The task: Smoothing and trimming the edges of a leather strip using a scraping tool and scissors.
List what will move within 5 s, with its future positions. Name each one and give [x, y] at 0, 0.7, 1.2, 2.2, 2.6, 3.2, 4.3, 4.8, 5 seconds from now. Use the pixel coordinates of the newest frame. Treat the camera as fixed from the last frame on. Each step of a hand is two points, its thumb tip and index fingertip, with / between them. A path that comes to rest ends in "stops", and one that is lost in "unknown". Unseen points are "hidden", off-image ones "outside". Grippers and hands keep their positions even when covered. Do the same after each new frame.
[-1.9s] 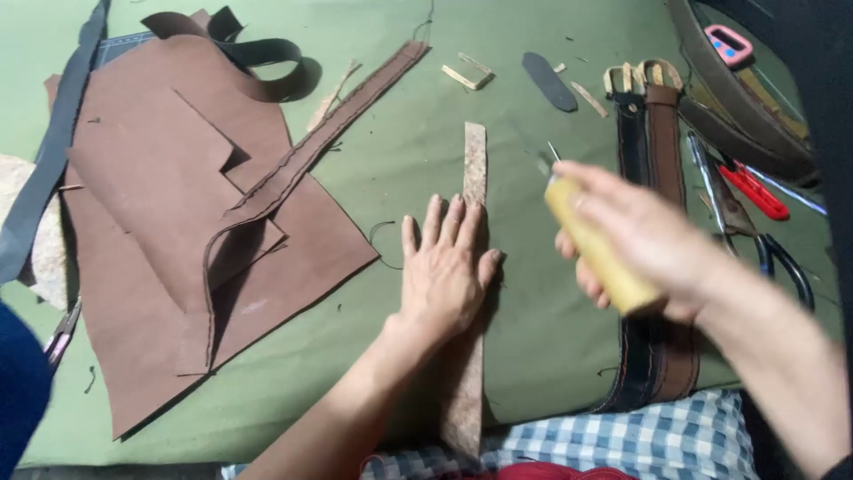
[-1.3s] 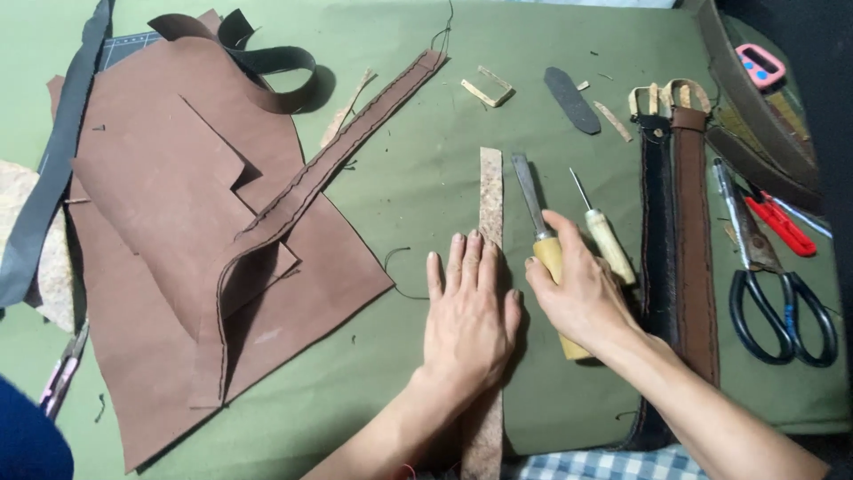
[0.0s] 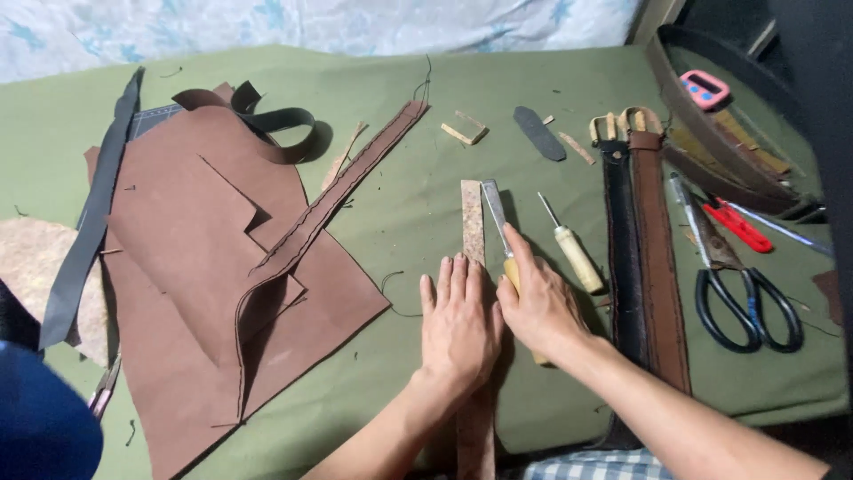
flat chisel with yellow wooden handle: [516, 273] [517, 316] [502, 318] [496, 283] [494, 282] [487, 275] [494, 295] [491, 271] [484, 283]
left hand: [499, 310]/[477, 267] [500, 320]/[472, 264] [477, 318]/[470, 266] [486, 337]/[472, 285] [487, 333]/[476, 293] [492, 329]/[473, 299] [486, 334]/[472, 294] [501, 333]/[477, 293] [488, 333]/[471, 297]
right hand: [503, 279]/[504, 227] [509, 320]/[491, 273] [493, 311]/[490, 267] [471, 284]/[470, 250] [475, 279]/[475, 247] [469, 283]/[467, 254] [478, 295]/[477, 269] [472, 265]/[476, 238] [460, 281]/[467, 250]

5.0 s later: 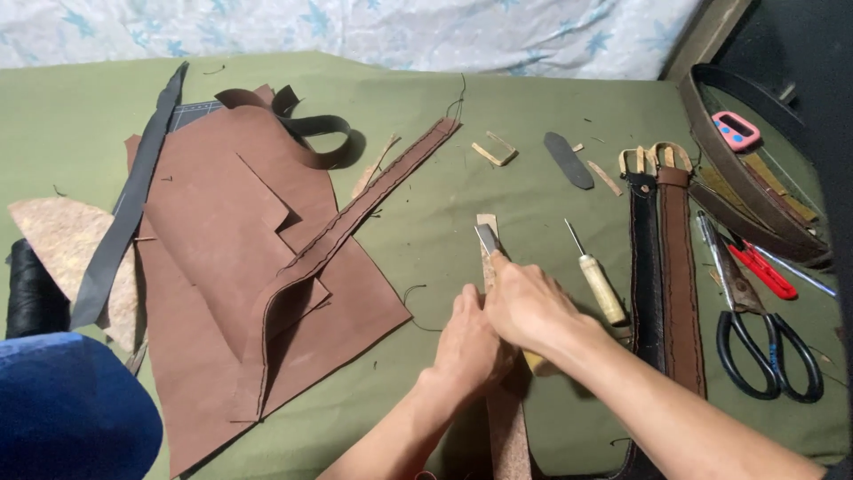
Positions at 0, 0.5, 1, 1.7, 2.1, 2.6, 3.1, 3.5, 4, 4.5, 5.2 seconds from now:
left hand: [506, 349]/[491, 312] [499, 338]/[492, 314] [505, 343]/[493, 300] [506, 357]/[491, 306] [513, 346]/[497, 304] [509, 353]/[496, 304] [512, 344]/[492, 310] [505, 325]/[504, 310] [508, 325]/[503, 316] [492, 327]/[498, 305] [509, 342]/[496, 317]
right hand: [490, 292]/[496, 263] [499, 292]/[497, 267] [504, 294]/[507, 267] [501, 290]/[501, 269] [503, 277]/[507, 255] [511, 294]/[506, 275] [500, 276]/[504, 249] [507, 284]/[509, 249] [503, 289]/[508, 245] [500, 294]/[503, 259] [499, 293]/[504, 271]

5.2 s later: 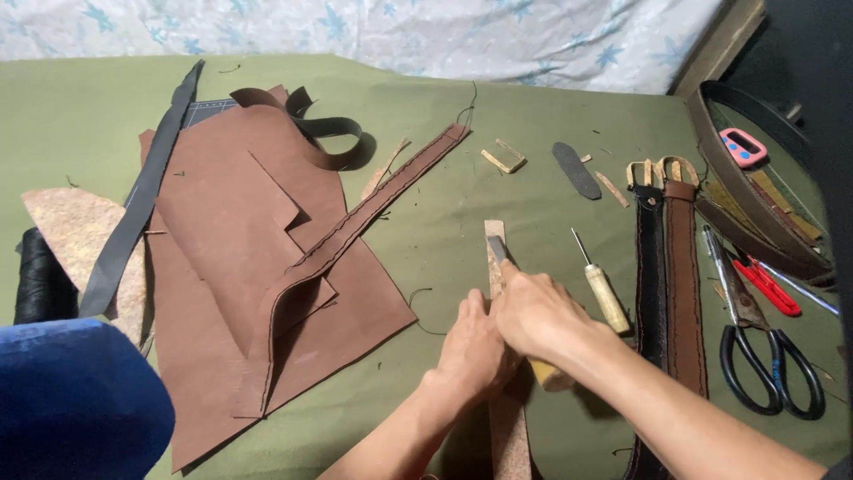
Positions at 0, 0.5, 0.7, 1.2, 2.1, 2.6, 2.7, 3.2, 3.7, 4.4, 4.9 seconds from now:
flat chisel with yellow wooden handle: [522, 311] [523, 315] [523, 315] [526, 298] [524, 292] [523, 293] [523, 293] [523, 293] [523, 298] [526, 310] [525, 297]
left hand: [511, 346]/[498, 320] [496, 334]/[494, 306] [492, 337]/[494, 311] [513, 336]/[506, 303] [521, 341]/[496, 280] [518, 338]/[503, 303] [519, 340]/[502, 302] [518, 344]/[497, 307] [516, 345]/[499, 306] [511, 352]/[501, 307] [512, 353]/[499, 306]
right hand: [504, 296]/[508, 274] [508, 293]/[509, 279] [506, 290]/[507, 281] [514, 281]/[512, 253] [507, 275]/[512, 260] [501, 287]/[508, 267] [507, 283]/[510, 264] [505, 284]/[510, 268] [507, 284]/[510, 268] [511, 304]/[510, 278] [505, 287]/[507, 271]

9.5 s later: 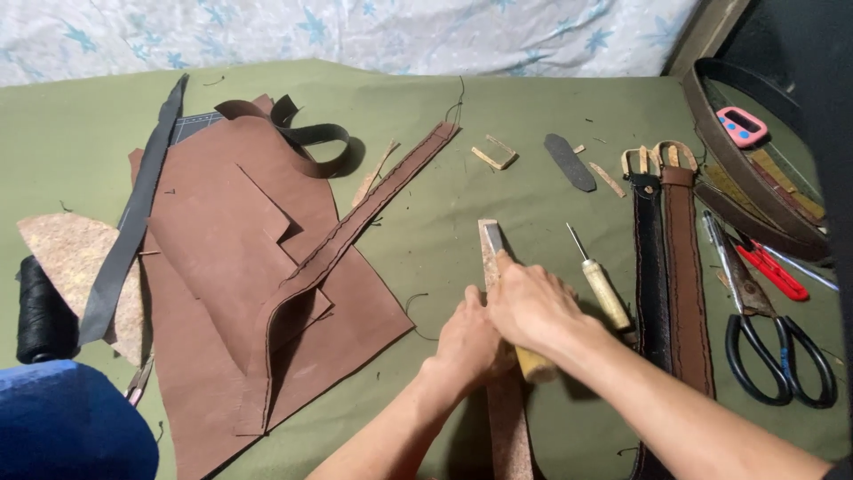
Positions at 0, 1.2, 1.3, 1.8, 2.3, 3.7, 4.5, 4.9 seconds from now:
flat chisel with yellow wooden handle: [514, 300] [518, 313] [519, 314] [527, 317] [525, 304] [517, 301] [511, 290] [511, 296]
left hand: [509, 357]/[494, 316] [494, 340]/[497, 311] [500, 343]/[499, 311] [518, 336]/[495, 262] [506, 334]/[496, 275] [505, 337]/[491, 292] [514, 342]/[491, 292] [514, 340]/[488, 293]
right hand: [491, 293]/[502, 267] [500, 289]/[507, 272] [500, 290]/[507, 274] [513, 302]/[511, 275] [512, 289]/[506, 268] [497, 275]/[503, 268] stops

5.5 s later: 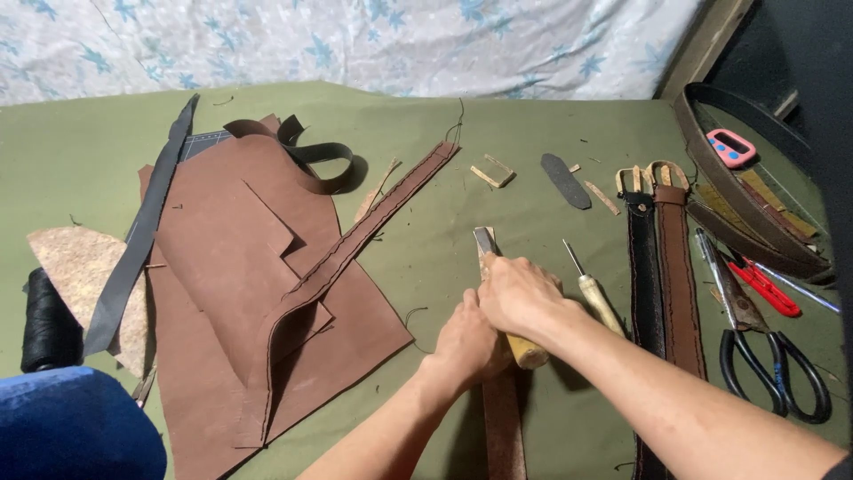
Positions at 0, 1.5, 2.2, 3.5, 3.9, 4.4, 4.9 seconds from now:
flat chisel with yellow wooden handle: [505, 295] [521, 319] [510, 299] [506, 293] [508, 306] [505, 286] [515, 322]
left hand: [506, 346]/[487, 315] [508, 344]/[493, 295] [512, 353]/[490, 304] [511, 354]/[491, 315] [508, 342]/[489, 312] [520, 355]/[492, 308] [508, 352]/[494, 306]
right hand: [488, 280]/[490, 267] [506, 299]/[504, 282] [496, 282]/[499, 268] [490, 280]/[491, 264] [490, 291]/[492, 275] [494, 268]/[495, 253] [496, 299]/[498, 287]

